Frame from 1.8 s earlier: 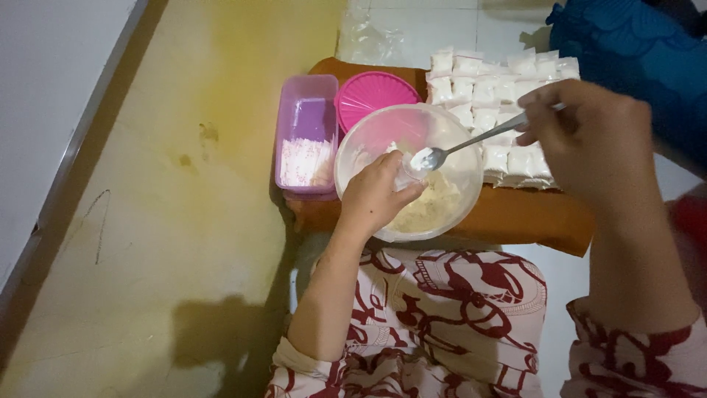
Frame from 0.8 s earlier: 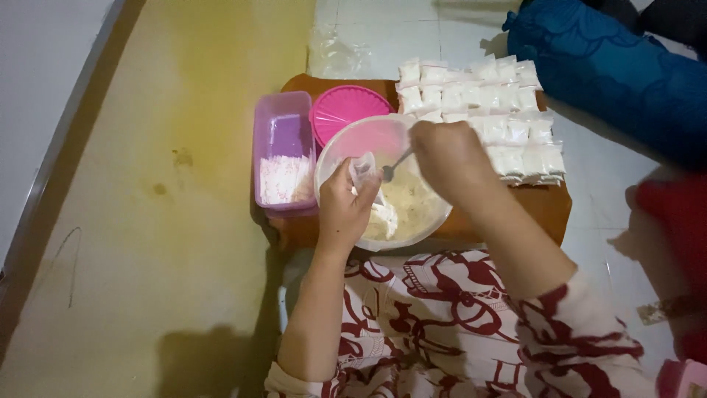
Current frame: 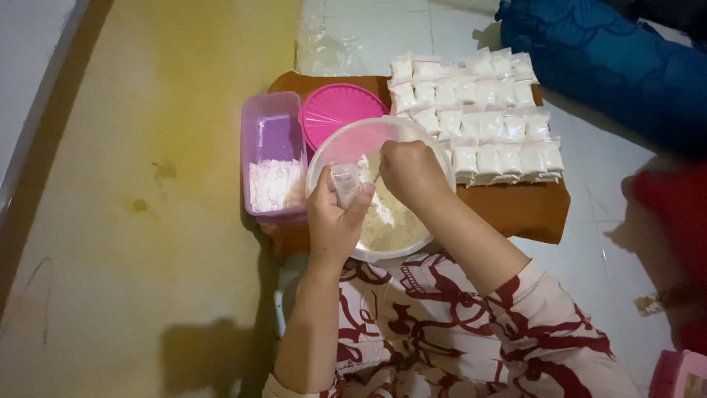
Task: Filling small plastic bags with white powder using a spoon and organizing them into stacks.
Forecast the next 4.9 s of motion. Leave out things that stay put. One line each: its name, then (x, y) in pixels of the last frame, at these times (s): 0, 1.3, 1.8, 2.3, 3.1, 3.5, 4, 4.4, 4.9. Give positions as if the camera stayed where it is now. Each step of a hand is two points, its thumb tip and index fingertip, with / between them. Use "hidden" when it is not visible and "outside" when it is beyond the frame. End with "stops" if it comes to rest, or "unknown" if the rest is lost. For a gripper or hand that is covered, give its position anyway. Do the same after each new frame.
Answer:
long metal spoon: (377, 177) (374, 166) (381, 156) (459, 136) (428, 162) (380, 171) (375, 166) (372, 164) (371, 157)
small clear plastic bag: (346, 184) (335, 181) (337, 180) (376, 184) (364, 179) (324, 178) stops
left hand: (372, 183)/(362, 178) (355, 180)/(355, 177) (362, 179)/(352, 175) (387, 197)/(364, 183) (381, 184)/(358, 186) (353, 174)/(342, 173) (358, 178)/(343, 177) stops
right hand: (388, 157)/(392, 164) (389, 155)/(386, 150) (397, 147)/(399, 141) (513, 117)/(517, 110) (487, 168)/(481, 166) (394, 157)/(390, 154) (387, 155)/(384, 152) (384, 157)/(382, 152) (386, 150)/(385, 144)

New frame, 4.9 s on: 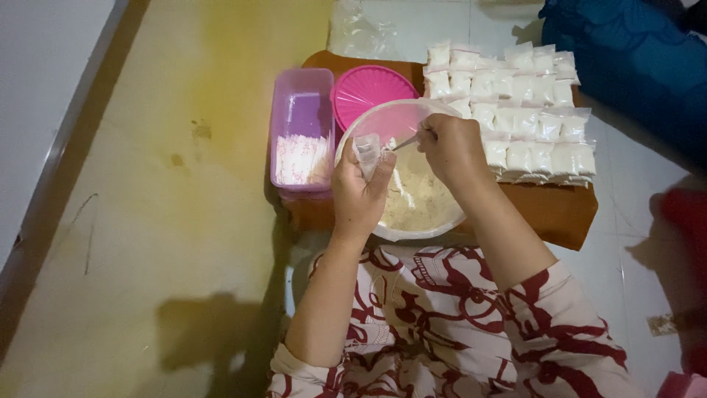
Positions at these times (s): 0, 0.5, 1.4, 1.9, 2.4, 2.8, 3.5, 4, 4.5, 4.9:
long metal spoon: (407, 142) (463, 128) (460, 162) (419, 151) (416, 147) (417, 142) (432, 149) (420, 143) (428, 140) (489, 139)
small clear plastic bag: (368, 154) (403, 165) (403, 165) (369, 154) (370, 157) (369, 158) (380, 158) (379, 157) (380, 158) (403, 167)
left hand: (395, 155)/(384, 156) (419, 177)/(396, 161) (423, 173)/(397, 165) (394, 151)/(388, 156) (400, 154)/(386, 153) (397, 155)/(385, 150) (403, 160)/(386, 151) (399, 160)/(386, 154) (401, 159)/(385, 150) (417, 178)/(394, 165)
right hand: (423, 135)/(422, 130) (510, 116)/(514, 107) (509, 174)/(500, 181) (439, 141)/(437, 137) (435, 139)/(436, 132) (435, 135)/(436, 130) (452, 142)/(455, 135) (440, 134)/(440, 128) (453, 132)/(453, 128) (530, 132)/(535, 126)

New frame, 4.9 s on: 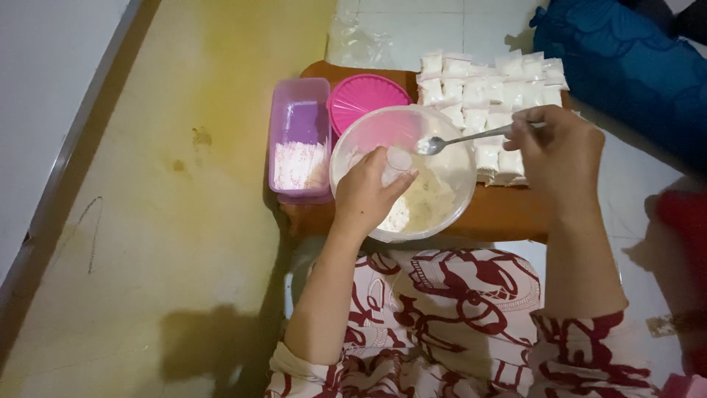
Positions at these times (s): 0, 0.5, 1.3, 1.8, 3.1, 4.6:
long metal spoon: (478, 135) (495, 136) (439, 165) (452, 158) (409, 157) (445, 169)
left hand: (410, 174)/(388, 162) (415, 184)/(392, 173) (416, 178)/(394, 173) (398, 166)/(394, 154) (406, 159)/(391, 152) (418, 182)/(399, 167)
right hand: (516, 127)/(521, 122) (541, 128)/(546, 121) (478, 171)/(476, 169) (483, 149)/(475, 144) (416, 166)/(413, 160) (489, 177)/(482, 163)

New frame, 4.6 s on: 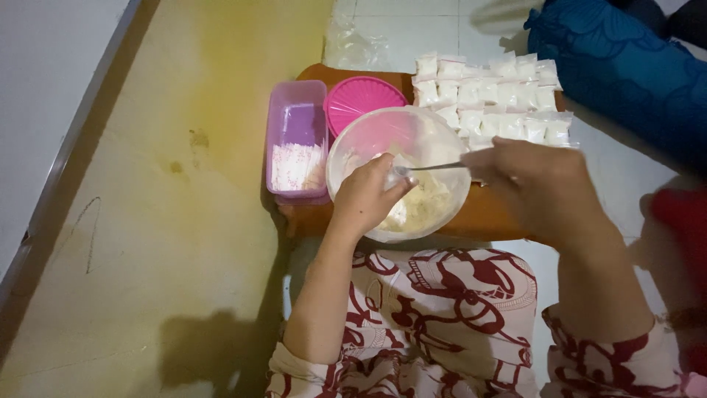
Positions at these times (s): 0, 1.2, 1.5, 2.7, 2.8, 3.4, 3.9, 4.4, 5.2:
long metal spoon: (436, 167) (393, 157) (394, 156) (471, 139) (458, 150) (439, 149) (395, 156) (396, 153) (413, 146)
small clear plastic bag: (395, 175) (372, 156) (373, 157) (399, 167) (398, 167) (371, 152) stops
left hand: (411, 181)/(392, 167) (394, 159)/(376, 160) (393, 159)/(377, 161) (413, 179)/(389, 172) (414, 181)/(390, 175) (378, 156)/(378, 146) (384, 157)/(377, 157) (386, 156)/(377, 157) (391, 160)/(375, 162)
right hand: (479, 174)/(472, 160) (400, 156)/(398, 152) (400, 156)/(398, 151) (529, 122)/(536, 112) (512, 137)/(511, 125) (477, 151)/(468, 130) (402, 158)/(399, 156) (402, 153)/(399, 148) (440, 136)/(439, 130)

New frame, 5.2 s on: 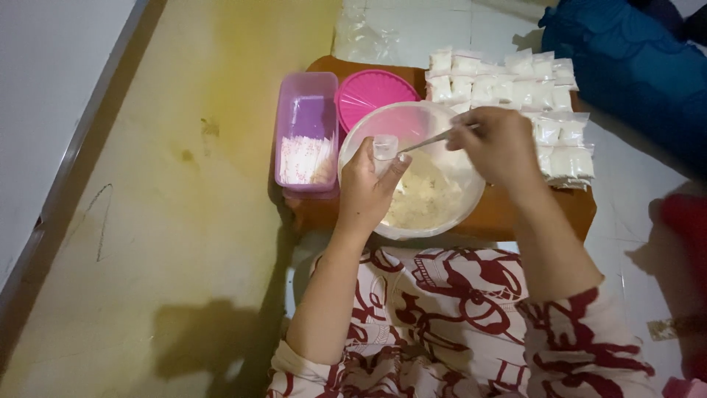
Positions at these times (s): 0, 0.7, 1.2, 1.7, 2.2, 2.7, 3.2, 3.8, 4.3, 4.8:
long metal spoon: (428, 142) (492, 136) (467, 149) (413, 154) (409, 152) (404, 149) (474, 132) (463, 161) (463, 170) (440, 162)
small clear plastic bag: (384, 153) (413, 164) (400, 160) (384, 154) (382, 154) (382, 153) (403, 161) (408, 172) (407, 163) (391, 153)
left hand: (406, 156)/(389, 157) (428, 180)/(400, 170) (418, 169)/(402, 162) (401, 158)/(383, 148) (410, 160)/(394, 153) (405, 158)/(389, 156) (421, 173)/(397, 162) (428, 185)/(405, 175) (423, 175)/(411, 164) (402, 155)/(401, 153)
right hand: (456, 133)/(455, 127) (552, 113)/(557, 110) (519, 152)/(524, 147) (421, 151)/(419, 150) (404, 153)/(403, 153) (417, 146)/(416, 138) (525, 120)/(528, 113) (515, 152)/(512, 143) (511, 192)/(503, 186) (461, 151)/(458, 146)

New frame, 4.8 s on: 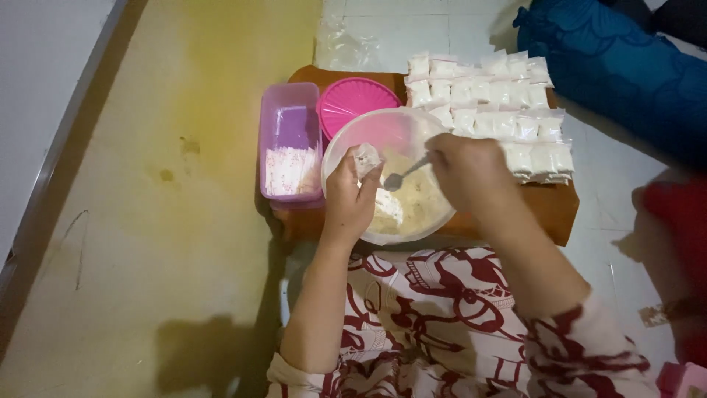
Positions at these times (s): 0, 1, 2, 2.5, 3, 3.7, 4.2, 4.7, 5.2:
long metal spoon: (416, 166) (414, 155) (427, 167) (458, 141) (446, 146) (432, 150) (481, 135) (432, 159) (452, 146)
small clear plastic bag: (367, 160) (361, 160) (387, 175) (378, 162) (371, 165) (369, 162) (387, 171) (386, 172) (377, 164)
left hand: (377, 162)/(377, 159) (389, 162)/(373, 158) (403, 181)/(382, 177) (390, 164)/(385, 162) (395, 170)/(375, 169) (394, 167)/(370, 165) (404, 184)/(379, 170) (407, 181)/(383, 175) (390, 169)/(381, 157)
right hand: (436, 154)/(433, 149) (443, 144)/(442, 137) (468, 165)/(466, 157) (515, 142)/(510, 122) (394, 177)/(390, 175) (471, 141)/(468, 131) (542, 112)/(543, 109) (475, 153)/(474, 144) (507, 147)/(509, 155)

